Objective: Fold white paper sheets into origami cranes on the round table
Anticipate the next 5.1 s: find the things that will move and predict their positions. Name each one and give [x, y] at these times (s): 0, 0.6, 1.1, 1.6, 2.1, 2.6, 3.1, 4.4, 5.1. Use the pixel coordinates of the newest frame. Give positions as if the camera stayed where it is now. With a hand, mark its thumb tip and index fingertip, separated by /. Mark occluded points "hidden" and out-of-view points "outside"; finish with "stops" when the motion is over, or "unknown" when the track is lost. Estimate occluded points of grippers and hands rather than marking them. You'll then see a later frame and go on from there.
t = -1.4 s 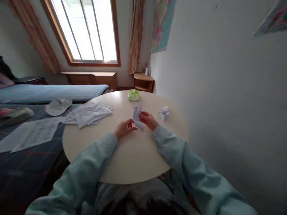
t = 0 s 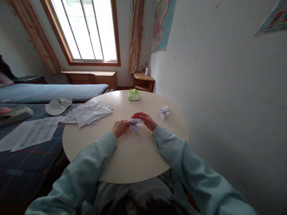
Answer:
white paper crane: [135, 124] [132, 121] [130, 119] [131, 121] [132, 121] [132, 121] [132, 120] [135, 123] [136, 124]
left hand: [130, 125]/[130, 126] [127, 122]/[127, 122] [125, 119]/[125, 122] [126, 121]/[127, 122] [127, 121]/[125, 124] [127, 121]/[125, 123] [128, 120]/[129, 115] [130, 124]/[131, 124] [130, 124]/[131, 125]

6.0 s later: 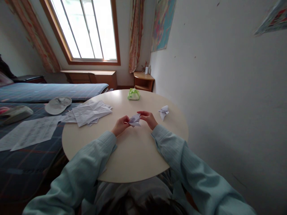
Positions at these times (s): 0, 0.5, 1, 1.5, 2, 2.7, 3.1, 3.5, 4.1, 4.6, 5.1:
right hand: [140, 116]/[137, 113] [138, 117]/[136, 118] [139, 119]/[134, 116] [139, 119]/[135, 119] [140, 118]/[136, 118] [140, 119]/[135, 117] [140, 119]/[135, 118] [140, 118]/[136, 118] [140, 119]/[135, 117] [139, 117]/[136, 112] [140, 114]/[137, 115]

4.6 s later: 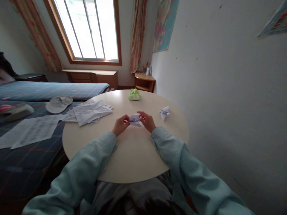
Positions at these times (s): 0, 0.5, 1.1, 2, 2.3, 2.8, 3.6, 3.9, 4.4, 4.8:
right hand: [139, 117]/[136, 112] [140, 115]/[137, 115] [140, 117]/[139, 119] [139, 117]/[138, 118] [139, 117]/[138, 117] [139, 117]/[138, 118] [139, 118]/[139, 120] [139, 120]/[140, 121] [140, 121]/[143, 121] [140, 121]/[144, 122]

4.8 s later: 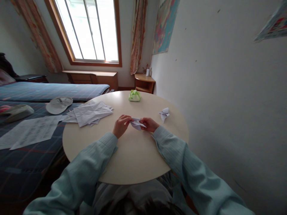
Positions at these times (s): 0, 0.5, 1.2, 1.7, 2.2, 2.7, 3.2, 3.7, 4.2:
right hand: [140, 122]/[144, 122] [140, 122]/[143, 122] [140, 122]/[144, 122] [140, 122]/[144, 122] [140, 122]/[144, 122] [141, 122]/[145, 122] [144, 114]/[143, 116] [138, 117]/[141, 117] [138, 117]/[140, 119]

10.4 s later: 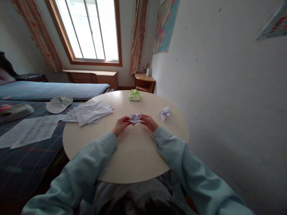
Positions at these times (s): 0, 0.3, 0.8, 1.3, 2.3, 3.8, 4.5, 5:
white paper crane: [136, 119] [135, 118] [136, 117] [135, 116] [136, 115] [136, 120] [133, 117] [131, 115]
left hand: [134, 122]/[132, 121] [133, 121]/[131, 120] [134, 122]/[131, 117] [134, 122]/[133, 123] [135, 121]/[133, 127] [134, 124]/[135, 126] [129, 121]/[130, 122] [129, 121]/[132, 122]
right hand: [139, 116]/[137, 117] [139, 117]/[137, 117] [137, 120]/[137, 119] [135, 122]/[135, 121] [135, 123]/[134, 123] [137, 119]/[137, 121] [139, 114]/[137, 118] [136, 121]/[136, 120]

